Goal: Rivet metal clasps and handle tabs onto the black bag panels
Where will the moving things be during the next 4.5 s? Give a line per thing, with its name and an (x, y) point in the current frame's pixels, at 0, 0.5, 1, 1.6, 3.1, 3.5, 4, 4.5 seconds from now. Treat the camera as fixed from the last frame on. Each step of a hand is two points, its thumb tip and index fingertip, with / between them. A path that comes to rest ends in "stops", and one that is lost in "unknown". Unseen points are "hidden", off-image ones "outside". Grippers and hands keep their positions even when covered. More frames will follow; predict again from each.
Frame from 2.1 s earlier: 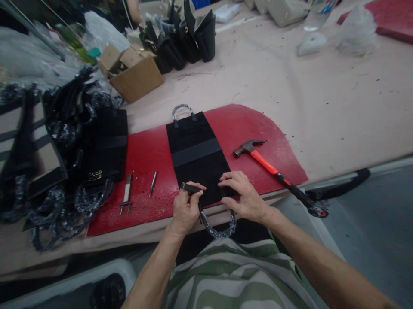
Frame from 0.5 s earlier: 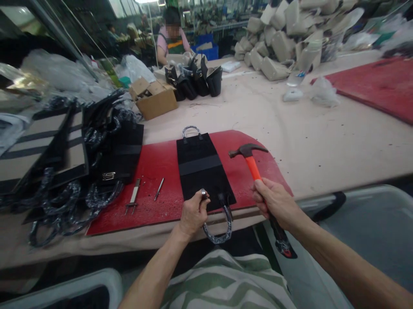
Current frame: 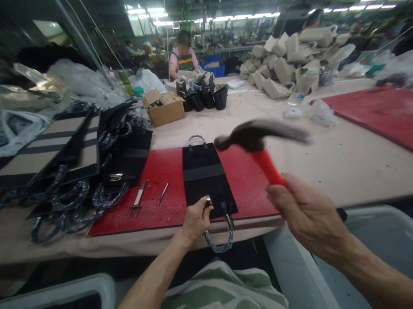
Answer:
claw hammer with orange and black handle: (274, 179) (265, 191) (260, 198) (260, 200) (260, 200) (259, 203) (266, 191) (336, 168)
flat dark steel punch: (208, 201) (209, 202) (212, 201) (216, 197) (224, 187) (223, 192) (218, 197) (215, 199)

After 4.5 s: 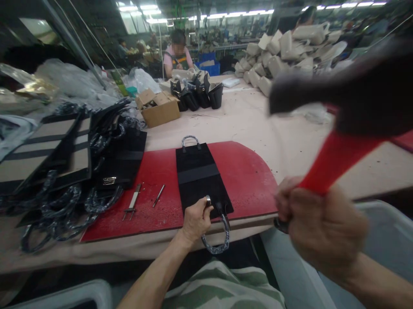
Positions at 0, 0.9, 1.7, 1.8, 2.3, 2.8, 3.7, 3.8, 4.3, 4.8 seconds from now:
claw hammer with orange and black handle: (326, 167) (256, 199) (256, 199) (256, 199) (256, 199) (256, 199) (255, 197) (255, 198) (252, 191) (288, 177)
flat dark steel punch: (208, 202) (196, 196) (151, 182) (151, 181) (149, 185) stops
thin round silver punch: (158, 196) (158, 196) (158, 196) (158, 196) (166, 192) (194, 198) (202, 205) stops
left hand: (209, 207)/(211, 204) (203, 200)/(204, 199) (149, 186)/(149, 184) (152, 186)/(152, 186) (169, 189)/(165, 193) (200, 196)/(197, 197) (203, 206)/(206, 205) stops
right hand: (277, 195)/(275, 205) (216, 216)/(216, 197) (217, 212)/(216, 196) (217, 211)/(216, 196) (214, 214)/(214, 197) (213, 214)/(213, 197) (241, 199)/(243, 192) (252, 198)/(254, 196) (245, 192)/(248, 203) (253, 196)/(254, 207)

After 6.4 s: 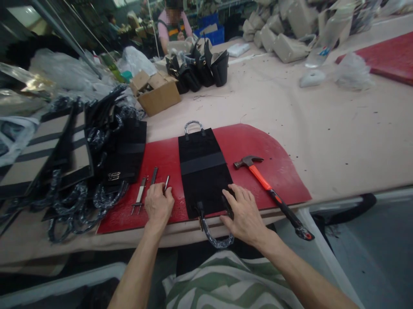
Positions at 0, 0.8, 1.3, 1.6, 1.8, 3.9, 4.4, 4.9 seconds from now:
black bag panel with wrapped handles: (204, 168) (210, 197) (140, 245) (74, 292) outside outside outside outside
left hand: (168, 188)/(166, 186) (194, 199)/(191, 197) unknown

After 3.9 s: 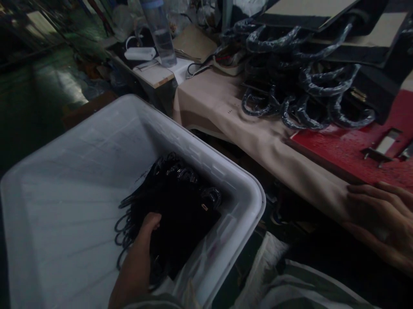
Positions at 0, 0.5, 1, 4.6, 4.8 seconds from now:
black and beige bag panel with metal clasp: (310, 12) hidden hidden outside outside
left hand: (161, 210)/(158, 217) (151, 238)/(150, 241) (155, 228)/(150, 228) unknown

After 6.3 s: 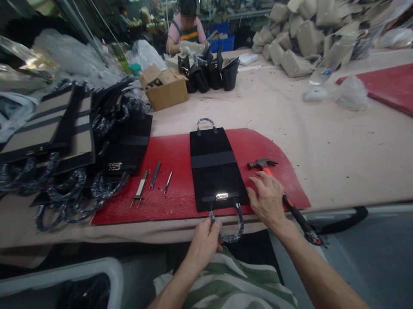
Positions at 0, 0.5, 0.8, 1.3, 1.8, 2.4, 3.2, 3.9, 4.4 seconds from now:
two-pronged metal punch: (140, 189) (140, 189) (139, 187) (138, 186) (184, 184) (186, 183) (189, 185) (189, 187) (195, 192)
left hand: (220, 219)/(220, 229) (178, 203)/(178, 213) (140, 180)/(135, 187) (146, 188)/(137, 192) (192, 187)/(190, 184) (194, 187)/(193, 185) (198, 190)/(198, 188) (196, 191)/(197, 190) (199, 195)/(202, 194)
right hand: (251, 186)/(249, 178) (220, 201)/(215, 191) (218, 199)/(216, 190) (219, 201)/(215, 191) (218, 202)/(215, 191) (218, 202)/(216, 190) (220, 204)/(216, 191) (210, 214)/(204, 206) (211, 220)/(203, 209)

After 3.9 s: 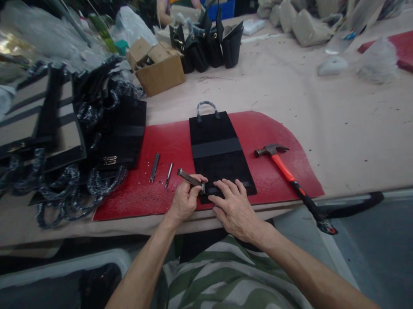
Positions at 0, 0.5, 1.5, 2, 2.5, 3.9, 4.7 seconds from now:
two-pronged metal punch: (192, 180) (198, 185) (202, 184) (206, 183) (206, 181) (201, 186) (228, 174)
left hand: (199, 185)/(201, 182) (203, 189)/(206, 187) (205, 190)/(209, 185) (207, 190)/(212, 185) (207, 190)/(213, 186) (207, 191)/(209, 188) (232, 181)/(234, 180)
right hand: (215, 207)/(208, 199) (217, 213)/(208, 202) (283, 183)/(284, 179) (286, 174)/(284, 188) unknown

